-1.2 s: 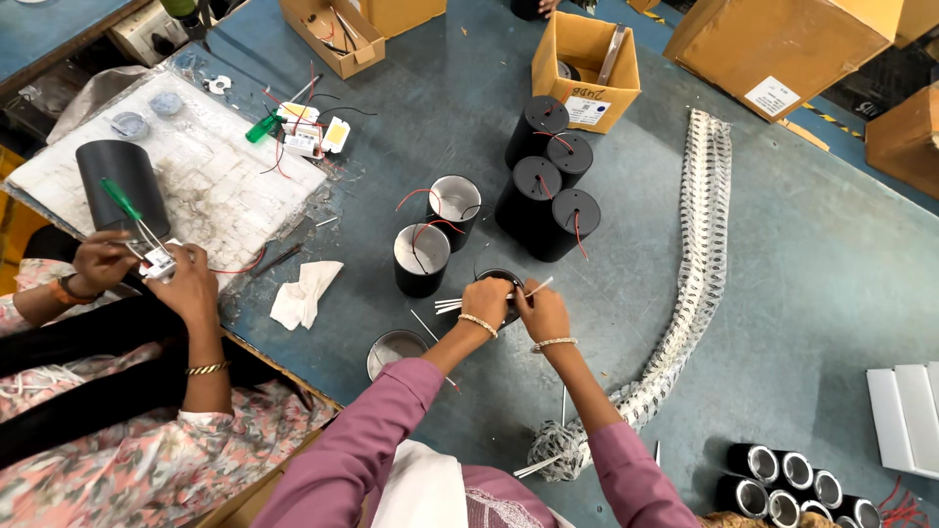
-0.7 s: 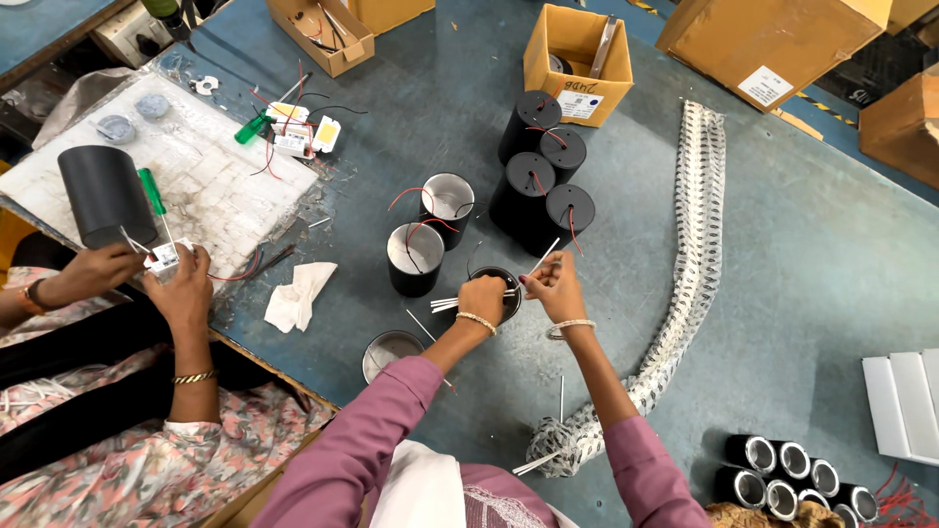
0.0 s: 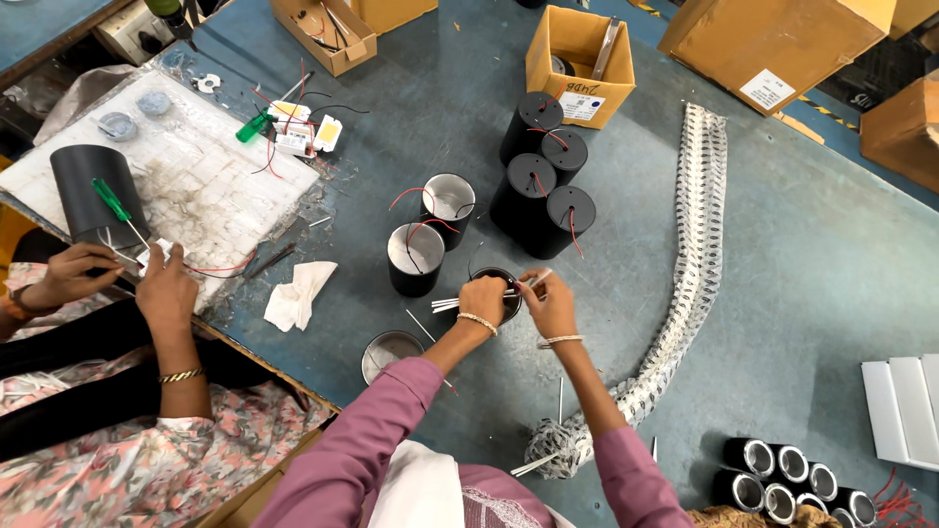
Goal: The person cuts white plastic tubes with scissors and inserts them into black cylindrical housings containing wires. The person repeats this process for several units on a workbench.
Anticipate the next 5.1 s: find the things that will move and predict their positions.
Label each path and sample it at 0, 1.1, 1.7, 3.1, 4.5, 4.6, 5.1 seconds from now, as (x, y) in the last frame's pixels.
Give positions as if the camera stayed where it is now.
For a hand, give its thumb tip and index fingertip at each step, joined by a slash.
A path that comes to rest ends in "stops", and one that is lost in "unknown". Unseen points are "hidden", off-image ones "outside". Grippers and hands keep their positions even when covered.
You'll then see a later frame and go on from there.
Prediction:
black cylindrical housing with wires: (496, 295) (496, 299) (495, 300) (472, 300) (490, 303) (488, 301) (481, 300)
bunch of white plastic tubes: (449, 304) (455, 308) (458, 310) (442, 301) (436, 305) (434, 303) (422, 284)
single white plastic tube: (534, 282) (537, 283) (525, 280) (492, 277) (481, 286) (490, 280) (488, 279)
left hand: (499, 294)/(500, 294) (505, 290)/(501, 290) (506, 286)/(500, 282) (461, 300)/(458, 302) (459, 305)/(456, 307) (457, 303)/(456, 305) (439, 275)/(451, 284)
right hand: (522, 287)/(527, 284) (522, 293)/(522, 288) (514, 291)/(521, 287) (498, 287)/(506, 289) (498, 295)/(499, 292) (503, 294)/(504, 291) (501, 287)/(501, 283)

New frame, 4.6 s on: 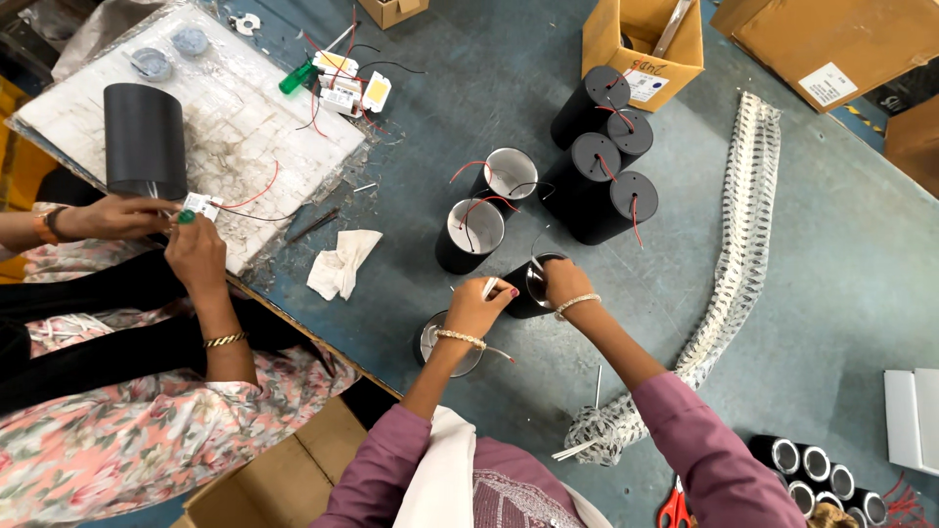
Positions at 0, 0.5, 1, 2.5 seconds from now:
bunch of white plastic tubes: (489, 289) (477, 268) (516, 244) (522, 242)
single white plastic tube: hidden hidden (528, 288) (615, 223)
left hand: (514, 291)/(510, 292) (496, 261)/(505, 270) (522, 213)/(548, 224) (549, 256)/(542, 250)
right hand: (549, 282)/(549, 278) (547, 274)/(547, 270) (530, 292)/(527, 302) (587, 235)/(582, 234)

